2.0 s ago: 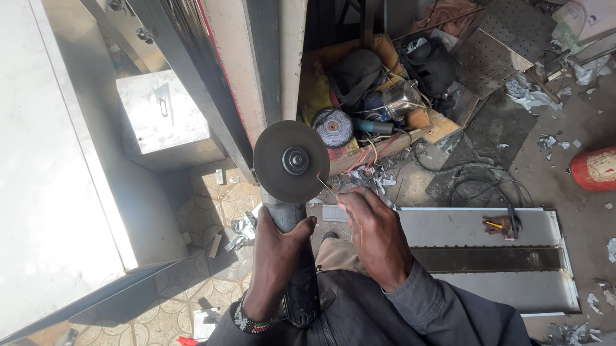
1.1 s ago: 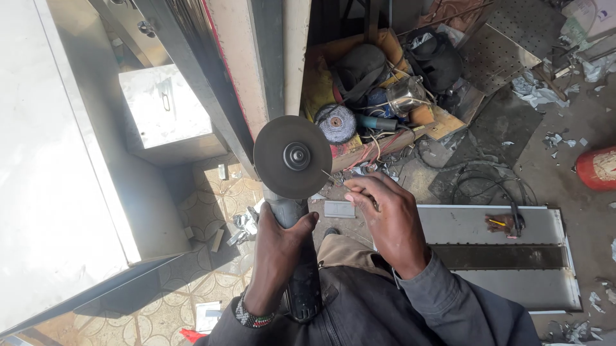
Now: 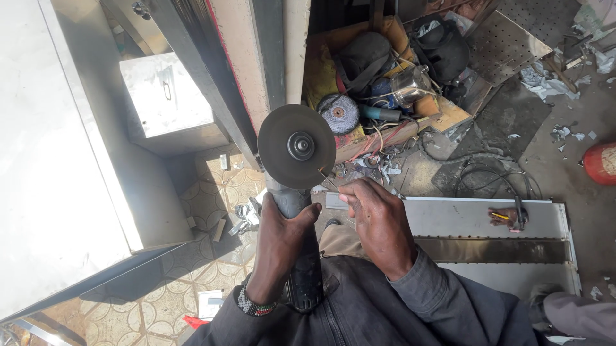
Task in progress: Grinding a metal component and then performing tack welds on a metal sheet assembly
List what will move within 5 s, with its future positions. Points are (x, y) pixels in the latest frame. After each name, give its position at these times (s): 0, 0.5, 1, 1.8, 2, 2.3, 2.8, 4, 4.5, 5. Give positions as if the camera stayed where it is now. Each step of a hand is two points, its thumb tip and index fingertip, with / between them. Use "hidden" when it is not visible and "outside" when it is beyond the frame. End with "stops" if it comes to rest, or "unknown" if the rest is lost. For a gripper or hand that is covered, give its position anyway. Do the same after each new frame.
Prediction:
thin tungsten electrode rod: (336, 185) (351, 171) (337, 185) (345, 176) (338, 180) (334, 182) (345, 174) (348, 177) (338, 186) (345, 183)
right hand: (342, 195)/(335, 195) (352, 181)/(351, 169) (339, 193)/(335, 191) (345, 183)/(351, 179) (342, 185)/(344, 187) (337, 191)/(336, 191) (344, 181)/(352, 175) (346, 184)/(356, 178) (343, 193)/(343, 191) (348, 187)/(351, 184)

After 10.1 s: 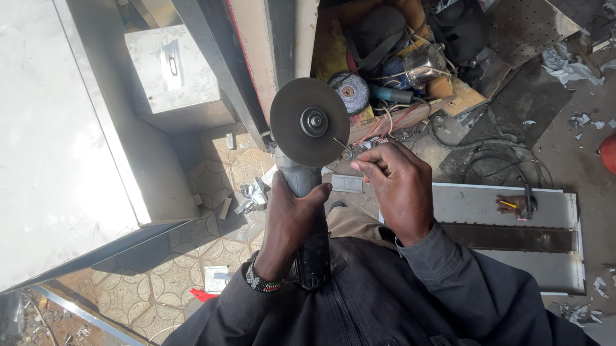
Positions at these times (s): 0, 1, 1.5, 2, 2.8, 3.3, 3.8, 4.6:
angle grinder: (304, 172) (299, 167) (290, 128) (351, 115) (344, 90) (330, 70) (348, 57) (349, 60)
thin tungsten electrode rod: (354, 153) (377, 162) (355, 166) (444, 128) hidden hidden (399, 153) (496, 130)
left hand: (332, 180)/(300, 179) (328, 173)/(306, 171) (305, 117)/(303, 126) (363, 107)/(357, 119) (353, 98)/(349, 100) (336, 73)/(326, 71) (351, 67)/(346, 69) (483, 115)/(491, 122)
right hand: (355, 160)/(362, 158) (379, 172)/(378, 162) (351, 213)/(357, 176) (425, 167)/(444, 133) (421, 232)/(414, 230) unknown

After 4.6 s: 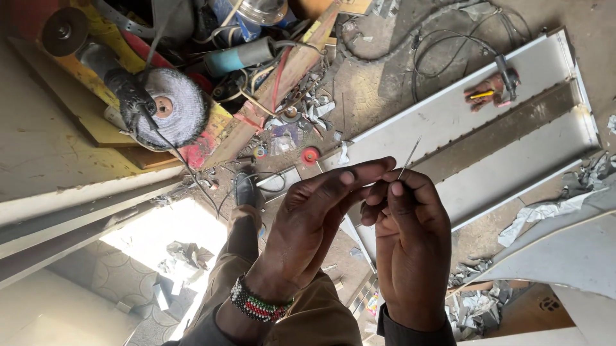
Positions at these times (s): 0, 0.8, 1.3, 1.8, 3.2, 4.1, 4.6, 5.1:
thin tungsten electrode rod: (407, 161) (498, 209) hidden hidden (593, 72) (598, 72) stops
black TIG welding torch: (505, 77) (505, 77) (505, 77) (505, 77) (517, 75) (561, 56) (545, 63) (546, 68)
left hand: (349, 176)/(382, 167) (515, 231)/(500, 233) (566, 109)/(550, 111) outside (522, 59)/(521, 59) (570, 39)/(564, 48) (551, 46)/(550, 53) (551, 52)/(556, 52)
right hand: (397, 187)/(387, 179) (508, 244)/(495, 237) (552, 175)/(540, 180) outside (595, 63)/(588, 67) (601, 70)/(592, 71) (598, 73)/(599, 74) (596, 76)/(598, 76)

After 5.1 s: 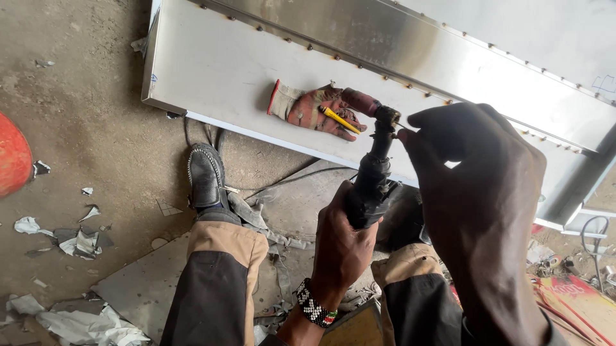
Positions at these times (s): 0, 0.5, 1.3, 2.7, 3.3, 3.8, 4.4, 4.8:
thin tungsten electrode rod: (400, 126) (392, 109) (376, 119) (408, 175) (419, 233) (426, 232) (433, 229) (428, 224)
black TIG welding torch: (373, 173) (366, 165) (347, 172) (298, 133) (279, 126) stops
small copper collet tube: hidden hidden hidden hidden hidden hidden (351, 96) (389, 97)
left hand: (375, 213)/(368, 207) (363, 220)/(366, 216) (350, 214)/(347, 197) (291, 146)/(283, 137) (345, 96)/(355, 92) (349, 92)/(359, 89) (344, 89)/(347, 92) (396, 105)/(388, 90)
right hand: (417, 136)/(413, 134) (410, 117)/(407, 123) (402, 121)/(403, 128) (418, 182)/(413, 186) (438, 246)/(431, 246) (446, 246)/(442, 248) (453, 242)/(449, 244) (445, 232)/(441, 238)

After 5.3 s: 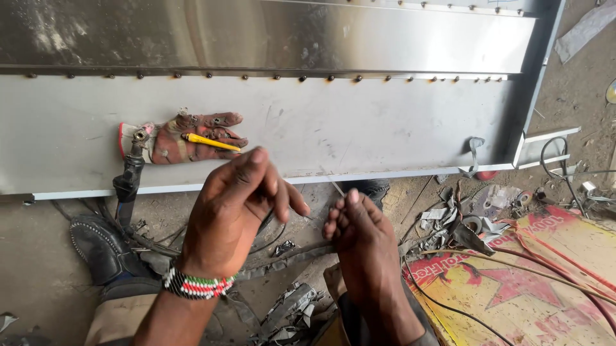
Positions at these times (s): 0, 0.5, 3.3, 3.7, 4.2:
thin tungsten electrode rod: (335, 185) (283, 141) (242, 151) (189, 193) (192, 196)
small copper collet tube: hidden hidden hidden (6, 197) outside
left hand: (258, 156)/(271, 193) (231, 217)/(218, 215) (128, 318)/(157, 243) outside/(8, 151) outside
right hand: (350, 192)/(338, 206) (312, 159)/(303, 173) (267, 183)/(258, 197) (217, 208)/(217, 238) (222, 211)/(221, 235)

